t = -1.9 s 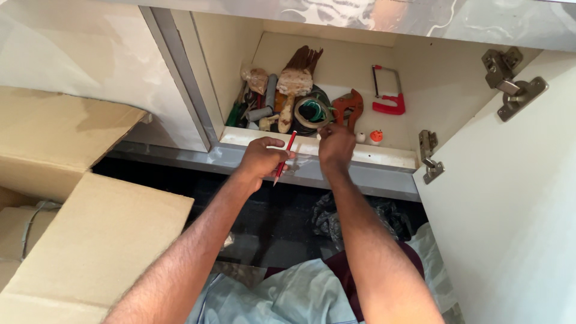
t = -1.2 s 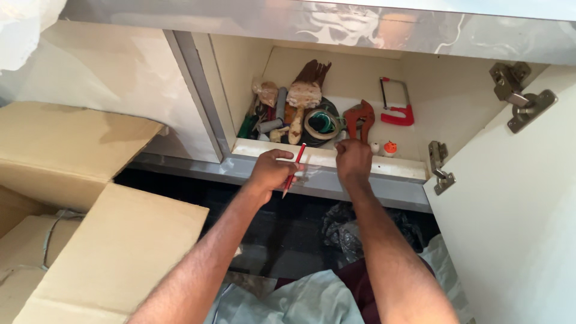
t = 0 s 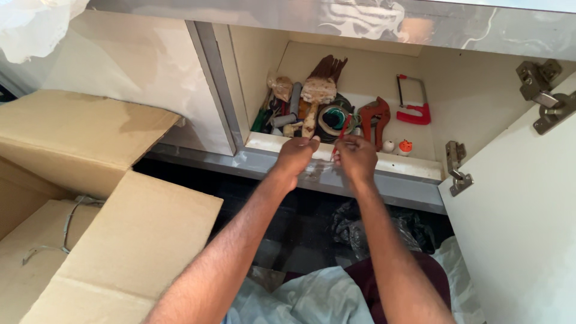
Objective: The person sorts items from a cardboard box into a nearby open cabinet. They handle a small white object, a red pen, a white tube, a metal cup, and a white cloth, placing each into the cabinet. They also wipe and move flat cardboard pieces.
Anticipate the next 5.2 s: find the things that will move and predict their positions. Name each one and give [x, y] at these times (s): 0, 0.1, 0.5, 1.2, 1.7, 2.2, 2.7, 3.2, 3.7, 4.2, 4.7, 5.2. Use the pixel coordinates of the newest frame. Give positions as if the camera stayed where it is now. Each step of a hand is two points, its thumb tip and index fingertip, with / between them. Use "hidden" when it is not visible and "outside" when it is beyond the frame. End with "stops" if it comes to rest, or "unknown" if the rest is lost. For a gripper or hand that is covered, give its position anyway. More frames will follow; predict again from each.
red pencil: [342, 137] [348, 132] [305, 129] [270, 114] stops
grey wire: [68, 225] [68, 225] [68, 225] [68, 225] [68, 225] [68, 225] [68, 225] [66, 229] [73, 210] [12, 168] [37, 177] outside
left hand: [320, 140]/[318, 150] [313, 142]/[303, 144] [283, 141]/[279, 146] [254, 135]/[248, 136] [228, 127]/[220, 114] [109, 117]/[115, 126] [55, 198]/[60, 204] [88, 239]/[76, 230] [73, 223]/[82, 213] [16, 199]/outside [35, 192]/[39, 191] outside
right hand: [338, 142]/[340, 138] [344, 139]/[344, 135] [300, 140]/[301, 138] [275, 134]/[274, 126] [227, 126]/[223, 122] [118, 129]/[123, 134] [28, 201]/[37, 192] [94, 225]/[101, 210] [74, 243]/[79, 210] [65, 170]/[69, 165] [35, 179]/[58, 178] outside

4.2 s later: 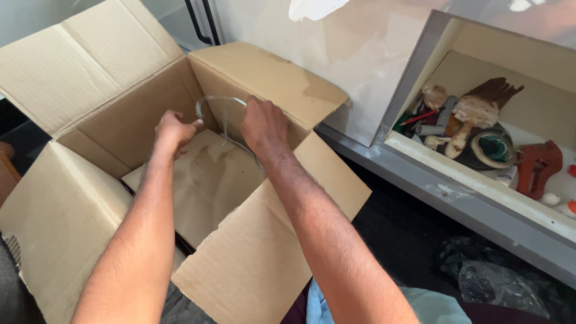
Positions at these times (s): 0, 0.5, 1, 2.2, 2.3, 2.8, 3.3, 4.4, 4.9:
grey wire: [221, 99] [229, 112] [211, 83] [221, 87] [257, 107] hidden hidden hidden hidden
folded flat cardboard piece: [207, 184] [207, 184] [207, 184] [207, 184] [207, 184] [207, 184] [207, 184] [207, 184] [184, 174]
left hand: [201, 124]/[182, 121] [221, 123]/[218, 123] [175, 73]/[183, 76] [211, 70]/[200, 92] [175, 62]/[190, 83] [178, 72]/[175, 86] [215, 107]/[203, 111] [265, 184]/[262, 163] [261, 175]/[260, 154]
right hand: [251, 113]/[251, 110] [233, 113]/[242, 117] [227, 93]/[222, 94] [235, 92]/[240, 89] [233, 73]/[236, 72] unknown

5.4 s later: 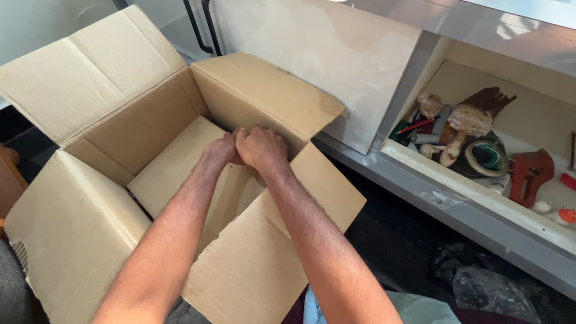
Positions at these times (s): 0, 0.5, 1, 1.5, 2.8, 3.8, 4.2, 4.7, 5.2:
folded flat cardboard piece: [193, 176] [214, 181] [206, 178] [180, 186] [228, 133] stops
left hand: [252, 163]/[244, 135] [235, 146]/[235, 141] [199, 94]/[188, 98] [151, 79]/[147, 91] [158, 81]/[172, 84] [139, 74]/[168, 78] [135, 74]/[166, 80] [142, 78]/[167, 81] [144, 77]/[162, 82]
right hand: [241, 129]/[253, 137] [222, 113]/[245, 137] [210, 158]/[225, 147] [179, 168]/[194, 165] [233, 119]/[281, 72] [218, 64]/[256, 48] [187, 109]/[183, 108] [146, 107]/[155, 104] [216, 56]/[246, 34]

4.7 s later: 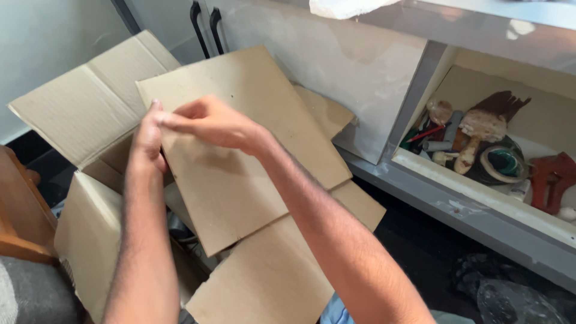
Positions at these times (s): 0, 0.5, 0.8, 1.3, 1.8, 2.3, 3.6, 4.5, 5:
folded flat cardboard piece: [241, 151] [239, 153] [243, 147] [245, 146] [243, 147] [238, 144] [179, 109] [243, 140] [273, 147]
left hand: [156, 100]/[179, 100] [158, 99]/[175, 102] [157, 101]/[174, 105] [156, 101]/[170, 107] [156, 101]/[174, 106] [153, 102]/[173, 106] [70, 107]/[98, 85] [85, 120]/[138, 103] [185, 133]/[193, 129]
right hand: [160, 128]/[169, 124] [224, 76]/[251, 52] [149, 143]/[157, 92] [179, 155]/[192, 103] [207, 180]/[216, 125] [237, 189]/[249, 135] [247, 113]/[250, 89] [274, 188]/[251, 156] [212, 203]/[220, 124]

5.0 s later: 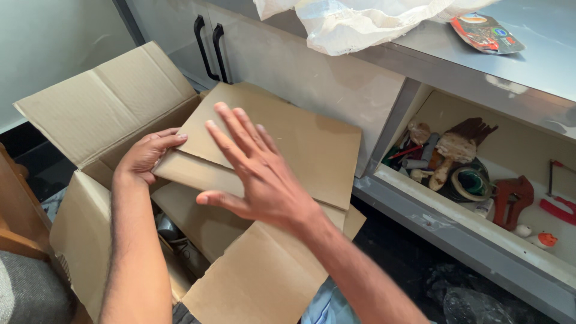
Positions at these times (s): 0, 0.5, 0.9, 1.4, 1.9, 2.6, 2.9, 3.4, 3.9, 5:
folded flat cardboard piece: [265, 153] [265, 150] [262, 152] [263, 154] [263, 150] [274, 175] [275, 168] [274, 170] [271, 128] [273, 149]
left hand: [183, 137]/[191, 132] [180, 136]/[188, 127] [178, 135]/[186, 126] [179, 136]/[188, 127] [181, 138]/[188, 128] [189, 144]/[197, 135] [192, 141]/[201, 131] [192, 143]/[202, 134] [168, 124]/[181, 114] [139, 127]/[153, 133]
right hand: [210, 203]/[220, 132] [257, 143]/[283, 109] [289, 129]/[316, 104] [272, 144]/[292, 116] [281, 156]/[296, 129] [255, 130]/[277, 102] [232, 184]/[234, 144] [281, 196]/[290, 156] [337, 166]/[339, 160] [325, 170]/[332, 163]

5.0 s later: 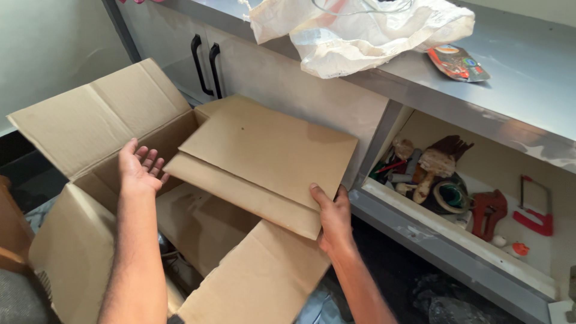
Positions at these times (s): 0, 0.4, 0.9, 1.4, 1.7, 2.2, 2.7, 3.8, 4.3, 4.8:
folded flat cardboard piece: [265, 164] [241, 124] [232, 158] [222, 155] [237, 107] [233, 135] [287, 71] [428, 16] [422, 9] [434, 1]
left hand: [135, 140]/[148, 146] [154, 130]/[166, 142] [123, 136]/[164, 142] [132, 135]/[168, 143] [146, 129]/[172, 138] [126, 128]/[148, 116] [89, 146]/[151, 133] [115, 136]/[162, 142] [119, 138]/[161, 147] [163, 136]/[177, 151]
right hand: [314, 184]/[321, 177] [285, 176]/[299, 154] [284, 195]/[272, 184] [287, 195]/[278, 183] [289, 170]/[306, 165] [269, 194]/[289, 165] [340, 79]/[329, 67] [418, 6]/[394, 16] [403, 24]/[406, 45] [276, 79]/[307, 42]

